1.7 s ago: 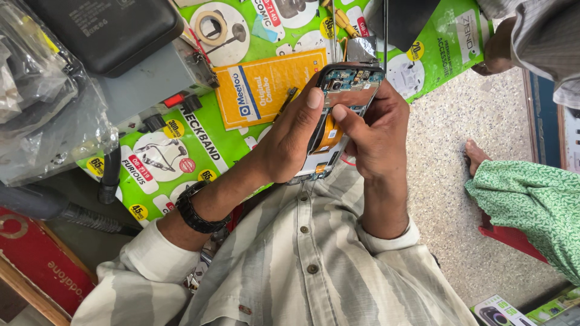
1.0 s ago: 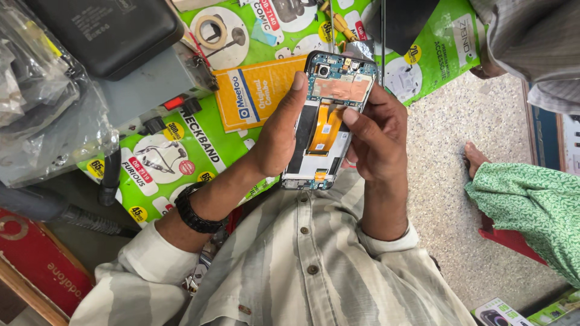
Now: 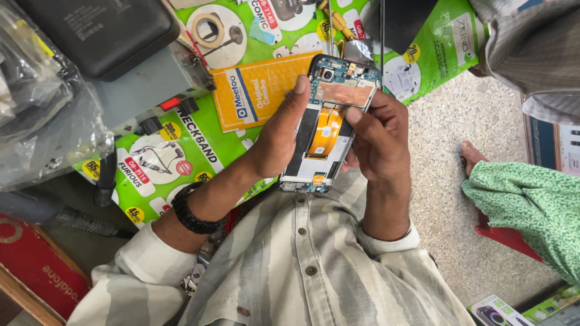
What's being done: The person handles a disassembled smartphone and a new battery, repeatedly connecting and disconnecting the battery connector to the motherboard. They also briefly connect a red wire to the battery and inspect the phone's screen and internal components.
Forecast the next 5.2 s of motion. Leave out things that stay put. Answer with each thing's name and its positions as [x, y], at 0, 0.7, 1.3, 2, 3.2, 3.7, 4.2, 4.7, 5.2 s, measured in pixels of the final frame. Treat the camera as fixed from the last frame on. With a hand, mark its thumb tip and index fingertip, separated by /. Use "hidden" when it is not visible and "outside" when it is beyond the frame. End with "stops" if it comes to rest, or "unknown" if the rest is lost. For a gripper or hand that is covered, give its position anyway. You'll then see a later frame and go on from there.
disassembled smartphone: [329, 124] [278, 86] [291, 93] [290, 95] [290, 99] [298, 108] [287, 99] [280, 104] [275, 106]
white phone battery with yellow edges: hidden [321, 129] [357, 120] [367, 108] [350, 109] [366, 98] [341, 119] stops
left hand: [297, 82]/[350, 95] [269, 46]/[300, 49] [282, 59]/[315, 62] [301, 76]/[310, 59] [293, 95]/[300, 85] [304, 104]/[317, 84] [298, 105]/[307, 84] [303, 103]/[314, 85] [305, 107]/[315, 89]
right hand: [353, 112]/[335, 96] [366, 116]/[370, 108] [367, 125]/[359, 107] [365, 134]/[375, 103] [360, 129]/[361, 103] [377, 113]/[378, 91] [347, 139]/[351, 120] [343, 141]/[348, 120] [341, 142]/[347, 120]

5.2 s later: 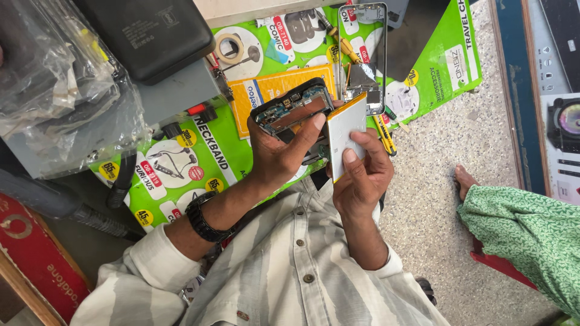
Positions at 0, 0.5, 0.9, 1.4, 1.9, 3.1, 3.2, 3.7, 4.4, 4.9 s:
disassembled smartphone: [292, 118] [294, 119] [293, 123] [297, 127] [295, 116] [305, 119] [308, 124] stops
white phone battery with yellow edges: [347, 137] [348, 138] [349, 140] [350, 145] [341, 114] [323, 111] stops
red cable with white plug: [350, 175] [350, 175] [350, 175] [350, 175] [350, 175] [350, 175] [350, 175] [371, 180] [347, 209] [326, 205]
left hand: [319, 120]/[329, 104] [321, 121]/[331, 103] [322, 125]/[327, 106] [323, 128]/[326, 114] [306, 99]/[305, 93] [269, 60]/[287, 63] [279, 62]/[290, 68] [295, 75]/[293, 79] stops
right hand: [348, 154]/[354, 135] [347, 156]/[355, 137] [347, 159]/[357, 140] [351, 166]/[359, 147] [338, 136]/[346, 116] [319, 173]/[329, 154] [320, 175]/[330, 157] [398, 164]/[400, 161] [382, 176]/[382, 164] [337, 178]/[340, 165]

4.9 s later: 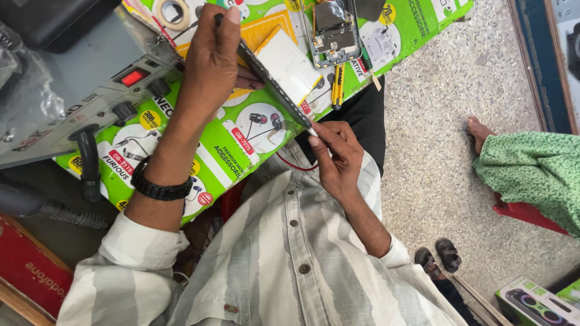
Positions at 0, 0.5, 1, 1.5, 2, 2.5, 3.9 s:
red cable with white plug: [297, 168] [303, 168] [300, 160] [302, 162] [311, 158] [302, 161] [298, 136]
left hand: [232, 17]/[236, 30] [228, 19]/[232, 27] [227, 20]/[231, 28] [229, 19]/[233, 30] [231, 20]/[233, 27] [236, 21]/[235, 34] [207, 24]/[226, 37]

